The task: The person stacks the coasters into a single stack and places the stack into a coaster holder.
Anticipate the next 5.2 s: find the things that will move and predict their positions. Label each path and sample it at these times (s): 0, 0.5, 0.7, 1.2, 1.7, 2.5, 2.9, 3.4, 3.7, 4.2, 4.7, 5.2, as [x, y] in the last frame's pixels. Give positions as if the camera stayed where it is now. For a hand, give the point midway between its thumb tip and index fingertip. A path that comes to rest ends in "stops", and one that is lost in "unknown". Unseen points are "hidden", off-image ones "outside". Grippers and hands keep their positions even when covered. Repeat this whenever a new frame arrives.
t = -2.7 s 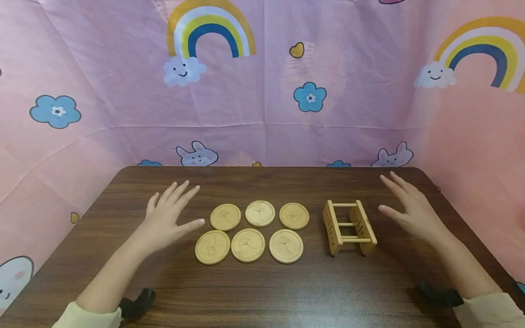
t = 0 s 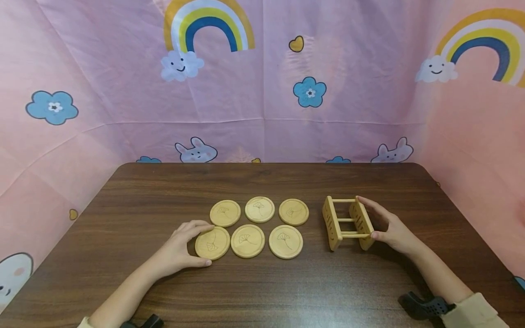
round wooden coaster: [212, 243] [212, 243] [212, 243] [211, 243] [212, 242] [223, 241] [230, 240] [237, 239] [241, 239] [245, 239] stops
left hand: [206, 244] [207, 243] [206, 243] [205, 243] [206, 242] [217, 241] [224, 241] [231, 239] [234, 239] [238, 240] stops

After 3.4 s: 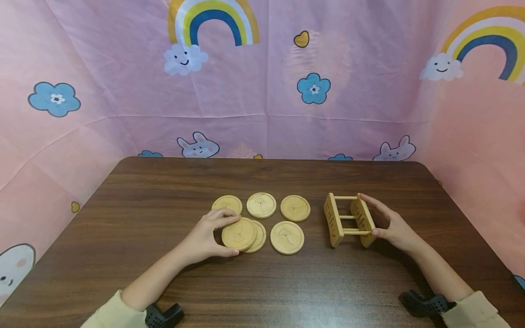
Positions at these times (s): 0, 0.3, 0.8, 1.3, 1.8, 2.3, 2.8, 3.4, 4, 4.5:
left hand: [232, 234] [236, 234] [240, 235] [240, 234] [240, 235] [241, 235] [247, 233] [260, 234] [271, 236] [275, 237]

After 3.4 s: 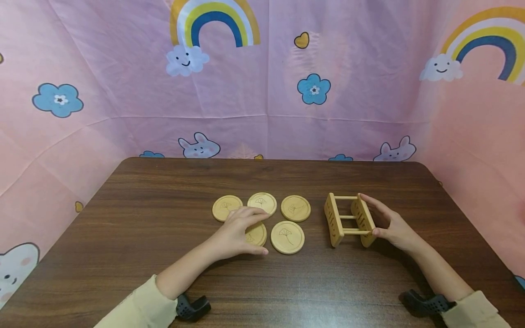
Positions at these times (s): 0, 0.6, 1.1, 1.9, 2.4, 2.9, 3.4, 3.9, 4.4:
round pale wooden coaster: [288, 237] [288, 237] [288, 237] [287, 237] [288, 237] [287, 237] [284, 233] [276, 231] [266, 230]
left hand: [261, 233] [271, 236] [276, 236] [278, 240] [279, 239] [280, 238] [276, 233] [269, 231] [258, 231]

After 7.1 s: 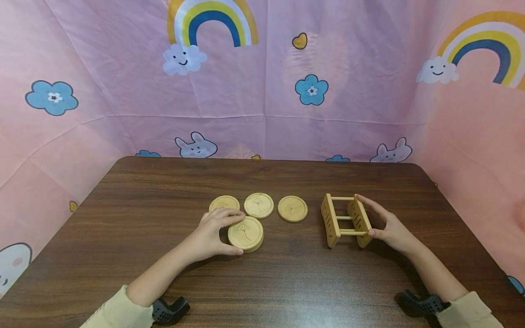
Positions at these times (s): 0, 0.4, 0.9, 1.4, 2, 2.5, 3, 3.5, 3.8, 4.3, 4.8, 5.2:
round wooden coaster: [224, 208] [224, 208] [224, 208] [224, 208] [224, 208] [224, 208] [224, 209] [222, 208] [222, 207] [224, 206] [231, 215] [236, 223]
left hand: [236, 234] [233, 227] [225, 217] [219, 211] [215, 208] [215, 208] [217, 209] [216, 208] [215, 206] [217, 206] [225, 215] [230, 223]

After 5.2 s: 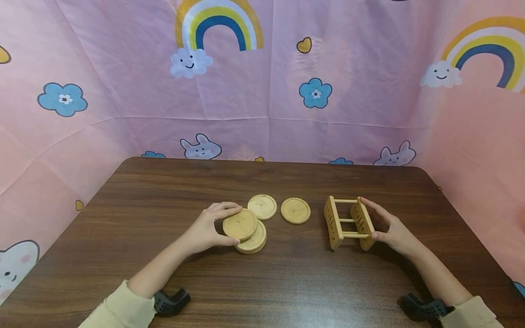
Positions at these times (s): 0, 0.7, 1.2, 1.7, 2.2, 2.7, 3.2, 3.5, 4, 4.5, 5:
round wooden coaster: [240, 224] [246, 230] stops
left hand: [234, 224] [239, 231] [241, 232] [241, 232] [238, 225] [229, 210] [234, 201] [239, 203] [247, 204] [252, 205] [252, 204]

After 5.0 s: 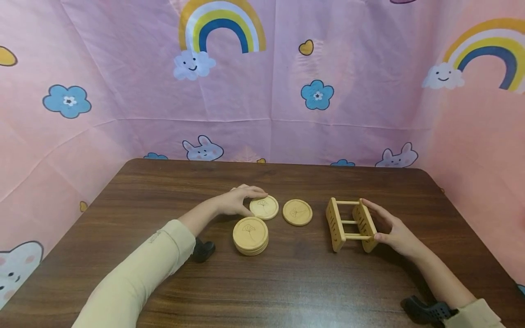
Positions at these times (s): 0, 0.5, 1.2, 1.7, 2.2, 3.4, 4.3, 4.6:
round pale wooden coaster: [264, 207] [262, 201] [257, 192] [256, 202] [254, 215] [250, 228] stops
left hand: [254, 205] [253, 201] [247, 193] [246, 203] [244, 216] [241, 230] [241, 230] [244, 226]

